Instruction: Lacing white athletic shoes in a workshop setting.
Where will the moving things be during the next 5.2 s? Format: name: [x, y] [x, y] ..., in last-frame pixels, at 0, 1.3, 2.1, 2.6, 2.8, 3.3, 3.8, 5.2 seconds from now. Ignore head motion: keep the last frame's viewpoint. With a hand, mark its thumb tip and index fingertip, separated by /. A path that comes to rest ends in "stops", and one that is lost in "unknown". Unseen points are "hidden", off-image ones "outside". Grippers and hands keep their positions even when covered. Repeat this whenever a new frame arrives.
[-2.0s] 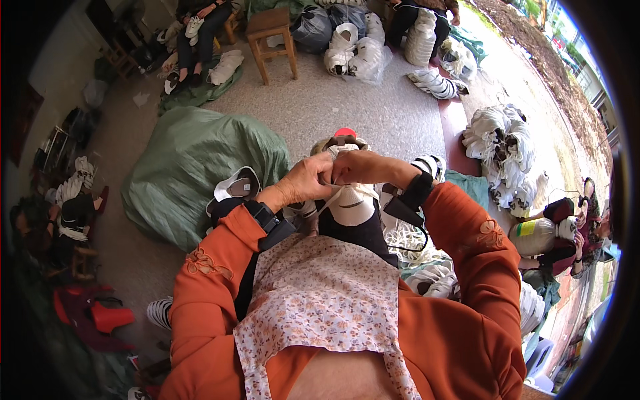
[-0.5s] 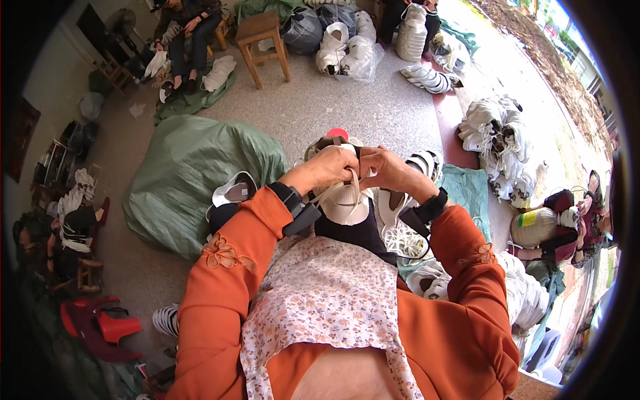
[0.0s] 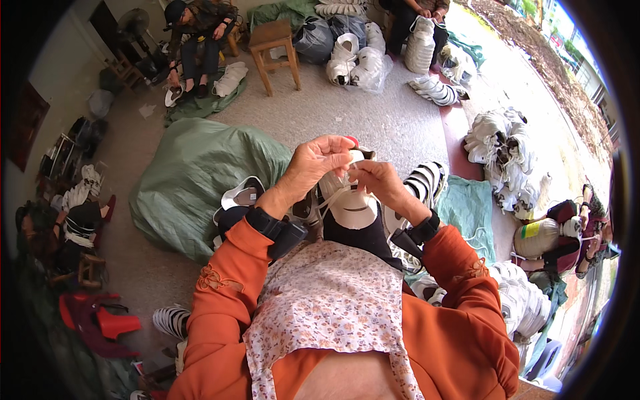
white shoelace: [340, 190] [336, 185] [373, 147] [408, 123] [421, 114] [352, 179] [337, 185] [363, 190]
left hand: [350, 160]/[353, 150] [344, 167]/[346, 167] [372, 244]/[378, 223] [361, 199]/[361, 194] [355, 162]/[357, 161] [308, 136]/[318, 141] [281, 205]/[277, 208] [362, 184]/[365, 180]
right hand: [355, 178]/[350, 180] [346, 170]/[341, 164] [426, 58]/[424, 65] unknown

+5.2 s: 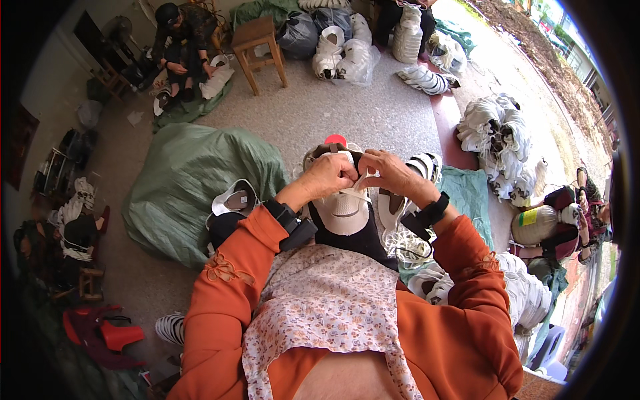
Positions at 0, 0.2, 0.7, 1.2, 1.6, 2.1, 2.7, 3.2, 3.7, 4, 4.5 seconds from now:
white shoelace: [353, 190] [356, 189] [352, 187] [281, 164] [343, 184] [348, 182] [348, 183] [349, 183] [345, 183] stops
left hand: [352, 184]/[355, 179] [353, 185]/[354, 181] [354, 176]/[350, 173] [169, 138]/[164, 132] [323, 192]/[326, 187] [338, 185]/[347, 178] [341, 185]/[349, 169] [345, 177]/[341, 169] [342, 159]/[341, 152] [342, 161]/[341, 154] [334, 155]/[333, 150]
right hand: [361, 190]/[361, 174] [363, 189]/[365, 173] [358, 177]/[364, 171] [356, 163]/[357, 167] [367, 183]/[370, 196] [368, 173]/[371, 182] [361, 183]/[364, 187] [368, 181]/[364, 187] [360, 182]/[352, 183] stops

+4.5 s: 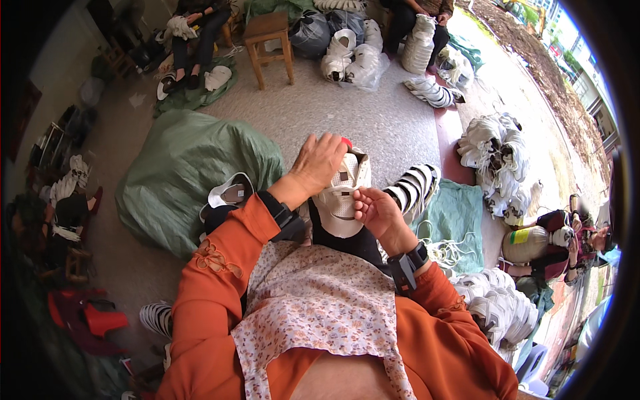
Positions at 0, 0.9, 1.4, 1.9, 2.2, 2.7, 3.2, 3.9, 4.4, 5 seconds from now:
white shoelace: [346, 187] [334, 187] [349, 183] [272, 193] [269, 206] [323, 206] [331, 198] [326, 203] [361, 173] [403, 159]
left hand: [340, 157]/[339, 153] [305, 188]/[307, 196] [257, 164]/[264, 163] [130, 200]/[131, 198] [136, 190]/[143, 184] [324, 188]/[321, 193] [329, 187]/[322, 189] [326, 196]/[319, 181] [343, 195]/[336, 188] [357, 198]/[360, 189]
right hand: [362, 188]/[357, 189] [359, 170]/[358, 171] [473, 177]/[468, 173] [390, 184]/[388, 180] [341, 194]/[339, 185] [339, 200]/[341, 192] [343, 202]/[338, 194] [334, 189]/[331, 185] [388, 137]/[380, 147] [517, 121]/[511, 117]

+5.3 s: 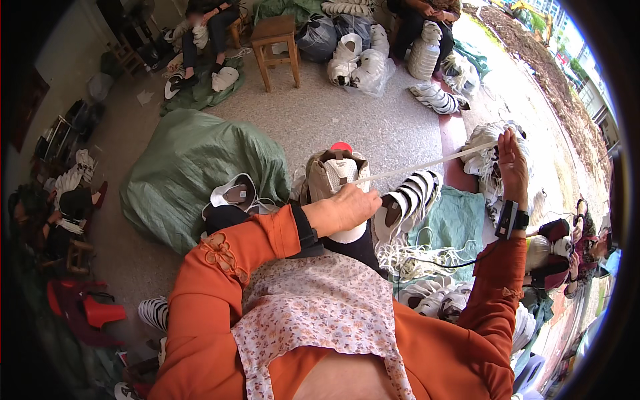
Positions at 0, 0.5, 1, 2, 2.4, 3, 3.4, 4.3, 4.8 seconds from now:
white shoelace: [402, 170] [405, 178] [415, 179] [470, 275] [428, 239] [347, 186] [336, 191] [356, 190] [355, 192]
left hand: [362, 210]/[370, 200] [375, 210]/[373, 204] [384, 206]/[391, 195] [353, 172]/[347, 168] [356, 191]/[348, 186] [241, 152]/[243, 149] [286, 188]/[288, 181] [356, 182]/[359, 179] [356, 185]/[358, 183]
right hand: [515, 138]/[509, 130] [510, 164]/[506, 159] [507, 169]/[504, 167] [594, 307]/[575, 332] [588, 306]/[572, 324] [532, 188]/[530, 190] [384, 183]/[381, 181] [369, 190]/[370, 191] [371, 186]/[373, 174]

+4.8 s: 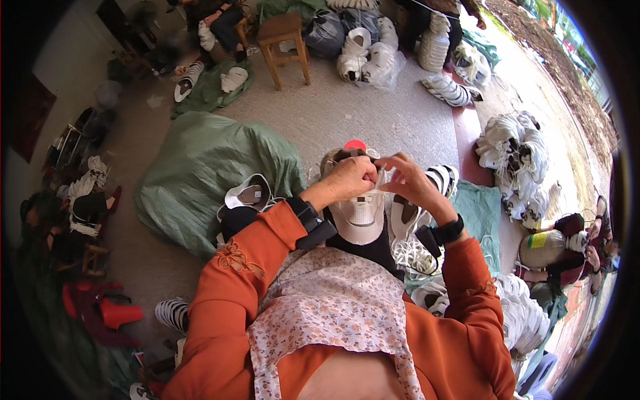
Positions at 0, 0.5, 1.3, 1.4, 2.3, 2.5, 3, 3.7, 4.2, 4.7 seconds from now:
white athletic shoe upper: [357, 200] [357, 199] [353, 198] [352, 197] [335, 198] [335, 198] [330, 185] [325, 176] [330, 167] [331, 170]
white shoelace: [370, 191] [361, 182] [347, 187] [347, 186] [302, 178] [309, 193] [273, 186] [340, 194] [319, 202] [270, 209]
left hand: [371, 184]/[373, 181] [334, 142]/[331, 142] [326, 192]/[330, 221] [326, 192]/[330, 218] [250, 156]/[278, 164] [263, 188]/[299, 200] [159, 168]/[170, 152] [326, 201]/[326, 185] [288, 213]/[293, 222] [169, 216]/[175, 221]
right hand: [386, 184]/[388, 172] [381, 185]/[383, 175] [369, 175]/[372, 171] [368, 175]/[372, 172] [459, 199]/[460, 196] [405, 186]/[403, 180] [368, 194]/[367, 190] [362, 197]/[360, 192] [357, 200]/[357, 195] [356, 205]/[354, 199]

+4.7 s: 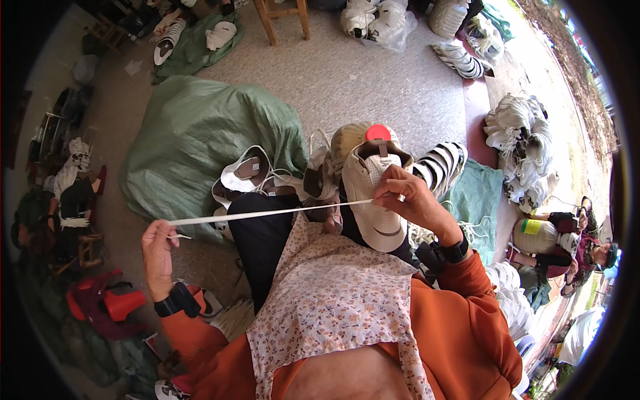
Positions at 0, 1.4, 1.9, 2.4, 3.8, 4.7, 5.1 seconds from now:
white athletic shoe upper: [377, 197] [391, 201] [389, 201] [394, 204] stops
white shoelace: [285, 211] [355, 196] [365, 191] [372, 191] [394, 189] [400, 176] [389, 184]
left hand: [165, 223]/[173, 226] [347, 188]/[349, 185] [358, 194]/[354, 199] [358, 186]/[355, 176] [371, 206]/[365, 195] [383, 182]/[385, 176] [372, 193]/[382, 179]
right hand: [380, 205]/[378, 198] [380, 190]/[377, 183] [377, 194]/[377, 188] [386, 190]/[382, 184] [470, 112]/[465, 111] [416, 185]/[413, 178] [414, 196]/[412, 188]

